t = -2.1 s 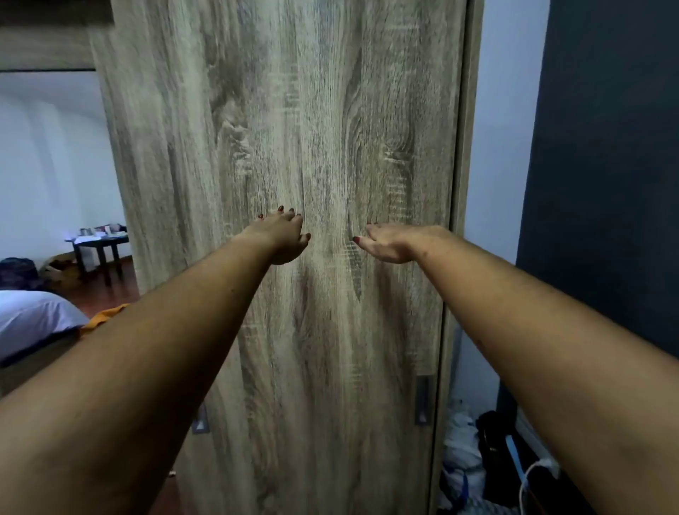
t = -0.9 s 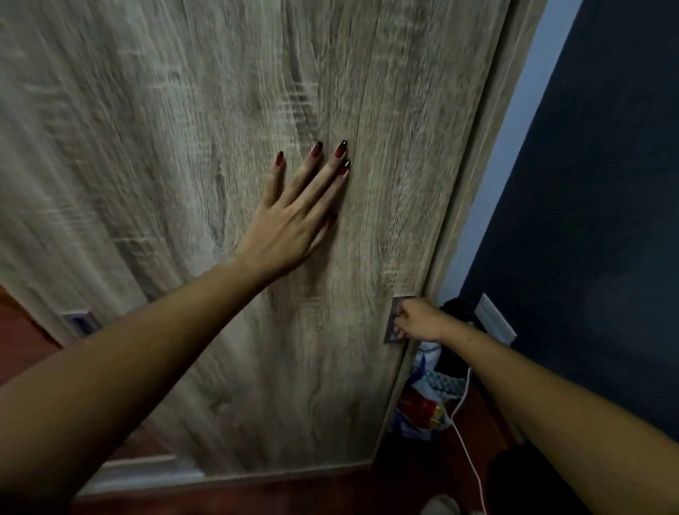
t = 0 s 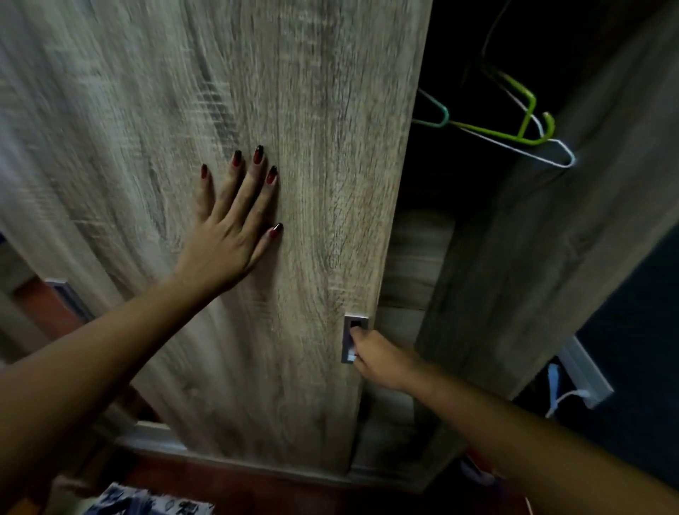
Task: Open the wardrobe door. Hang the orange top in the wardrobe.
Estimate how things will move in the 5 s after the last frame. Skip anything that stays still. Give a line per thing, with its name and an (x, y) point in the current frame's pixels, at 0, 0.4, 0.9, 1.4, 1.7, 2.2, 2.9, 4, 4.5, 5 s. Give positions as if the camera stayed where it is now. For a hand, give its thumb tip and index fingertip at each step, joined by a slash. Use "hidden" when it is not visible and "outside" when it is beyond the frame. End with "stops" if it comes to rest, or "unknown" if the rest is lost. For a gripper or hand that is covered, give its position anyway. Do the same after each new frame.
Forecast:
wooden sliding wardrobe door: (202, 170) (76, 170) outside outside outside outside stops
orange top: hidden hidden hidden hidden hidden hidden hidden (220, 334) (339, 330) (256, 348)
left hand: (271, 220)/(259, 170) (187, 210)/(146, 157) (203, 189)/(94, 115) (155, 189)/(48, 120) (154, 197)/(64, 134) outside outside (106, 255)/(129, 261) (304, 213)/(316, 242) (285, 216)/(293, 232)
right hand: (351, 358)/(353, 346) (308, 347)/(285, 331) (272, 324)/(239, 309) (232, 319)/(195, 300) (225, 329)/(187, 299) outside outside (266, 183)/(256, 192) (376, 157)/(369, 182) (303, 260)/(304, 267)

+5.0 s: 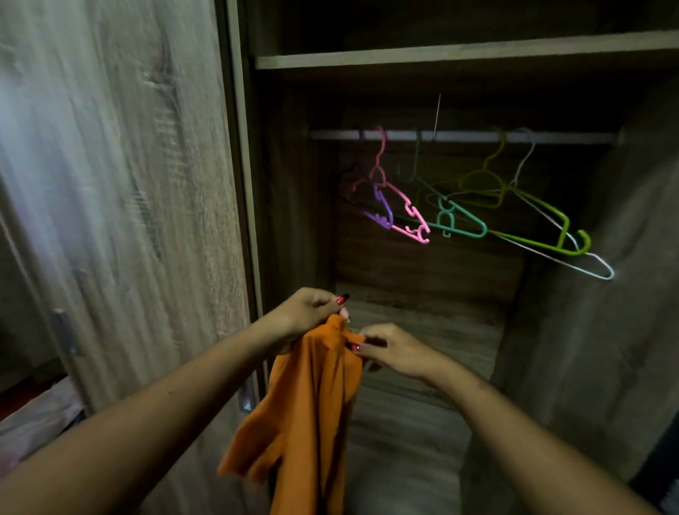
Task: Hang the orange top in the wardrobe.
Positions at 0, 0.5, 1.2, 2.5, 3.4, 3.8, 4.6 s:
orange top: (308, 414) (336, 373) (293, 398) (306, 326) (301, 345) (323, 371) (364, 394)
purple plastic hanger: (371, 202) (371, 202) (371, 202) (366, 191) (360, 258) (371, 181) (372, 298)
left hand: (342, 302)/(348, 316) (286, 365)/(290, 365) (300, 294)/(323, 278) (278, 240)/(296, 215) (284, 257)/(299, 235) (313, 274)/(338, 254) (285, 278)/(304, 267)
right hand: (353, 341)/(353, 347) (386, 268)/(379, 281) (396, 302)/(398, 307) (368, 192)/(374, 175) (376, 254)/(368, 264) (394, 215)/(376, 236) (383, 301)/(379, 306)

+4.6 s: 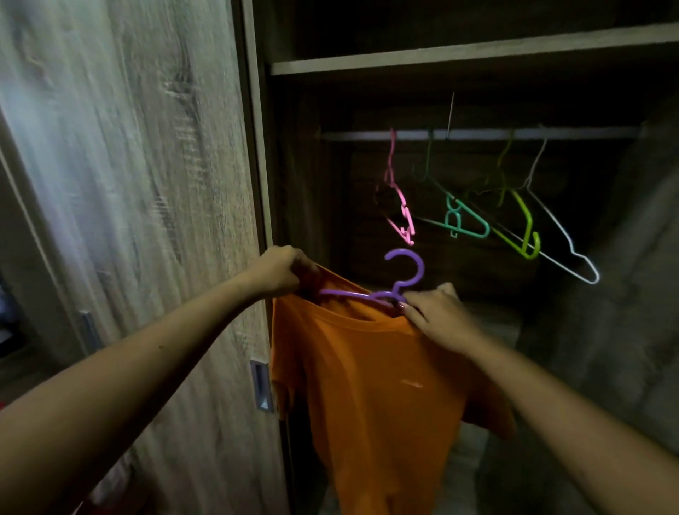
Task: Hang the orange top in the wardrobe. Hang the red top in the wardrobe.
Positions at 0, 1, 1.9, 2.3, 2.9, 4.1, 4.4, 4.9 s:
orange top: (382, 393) (415, 360) (336, 283) (356, 284) (355, 239) stops
purple plastic hanger: (387, 297) (411, 252) (353, 173) (350, 177) hidden hidden hidden hidden
left hand: (301, 279)/(320, 267) (321, 237)/(331, 252) (293, 225)/(305, 211) (272, 248)/(286, 235) (129, 279)/(146, 273) outside outside outside
right hand: (398, 301)/(394, 306) (462, 278)/(453, 291) (343, 183)/(348, 185) (348, 190)/(353, 189) (198, 250)/(184, 220) outside outside (112, 365)/(97, 363)

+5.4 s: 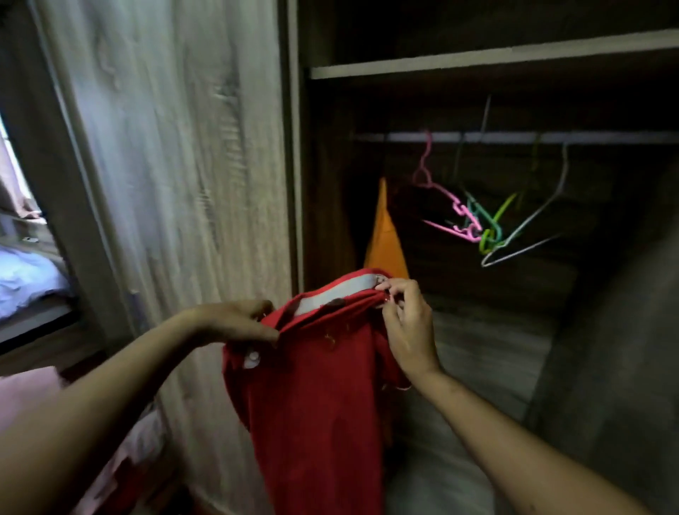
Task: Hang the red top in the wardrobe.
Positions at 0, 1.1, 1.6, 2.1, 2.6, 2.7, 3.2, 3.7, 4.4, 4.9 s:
red polo shirt: (318, 404) (338, 304) (336, 312) (358, 348) (376, 373) (378, 377) (368, 376) (395, 385) (441, 380) (464, 347)
pink plastic hanger: (440, 202) (425, 206) (426, 183) (429, 270) (470, 234) (463, 203) (403, 312) (401, 304) (430, 274) (446, 262)
teal green plastic hanger: (475, 212) (475, 212) (475, 212) (475, 212) (475, 212) (475, 212) (475, 212) (475, 212) (475, 212) (411, 204)
left hand: (288, 344)/(286, 329) (349, 207)/(345, 228) (338, 209)/(330, 228) (358, 222)/(351, 243) (375, 232)/(366, 254) (379, 233)/(371, 256) (336, 223)/(328, 241) (358, 258)/(343, 264) (363, 260)/(367, 269) (373, 210)/(373, 194)
right hand: (394, 299)/(390, 294) (436, 208)/(437, 187) (432, 215)/(433, 194) (446, 258)/(436, 261) (493, 257)/(483, 253) (485, 239)/(476, 236) (434, 339)/(428, 341) (425, 300)/(428, 306) (477, 281)/(470, 284) (486, 281)/(480, 282)

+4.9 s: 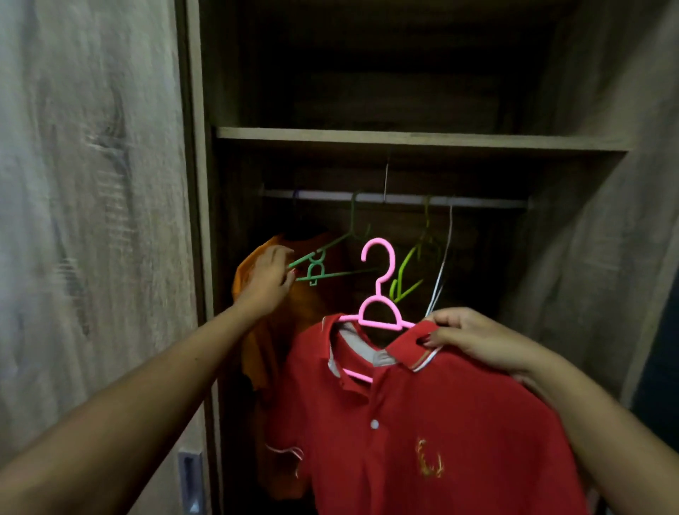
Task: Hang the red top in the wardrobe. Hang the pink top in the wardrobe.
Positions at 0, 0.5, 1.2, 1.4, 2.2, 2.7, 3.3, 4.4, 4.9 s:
red polo shirt: (419, 425) (381, 362) (314, 351) (323, 358) hidden hidden hidden (526, 416) (526, 416)
pink polo shirt: hidden hidden hidden hidden outside outside outside outside (408, 489)
pink plastic hanger: (377, 324) (364, 266) (346, 238) (345, 242) hidden hidden hidden (351, 234) (351, 234)
teal green plastic hanger: (329, 260) (334, 264) (298, 256) (298, 256) hidden hidden hidden (374, 293) (374, 293)
left hand: (293, 271)/(292, 254) (298, 277)/(299, 280) (293, 276)/(283, 285) (299, 286)/(296, 280) outside unknown
right hand: (420, 343)/(413, 343) (370, 292)/(356, 299) (335, 253)/(335, 252) (333, 259)/(341, 255) outside outside outside (234, 381)/(241, 376) (413, 347)/(410, 338)

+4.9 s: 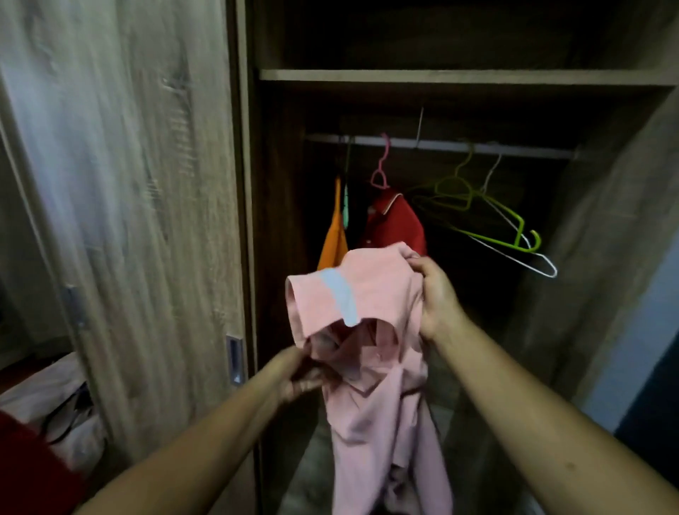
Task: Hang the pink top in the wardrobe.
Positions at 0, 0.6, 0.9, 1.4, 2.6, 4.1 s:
pink polo shirt: (377, 372) (322, 383) (311, 369) (321, 364) (245, 297) (278, 324)
teal green plastic hanger: (346, 202) (346, 202) (346, 202) (346, 202) (324, 193) (277, 222)
left hand: (308, 340)/(321, 345) (344, 258)/(349, 270) (270, 271)/(280, 279) (265, 284)/(275, 290) (258, 223)/(257, 214) (252, 207)/(269, 194)
right hand: (402, 270)/(398, 261) (351, 325)/(344, 331) (374, 301)/(367, 306) (382, 281)/(372, 285) (335, 203)/(346, 195) (351, 214)/(338, 244)

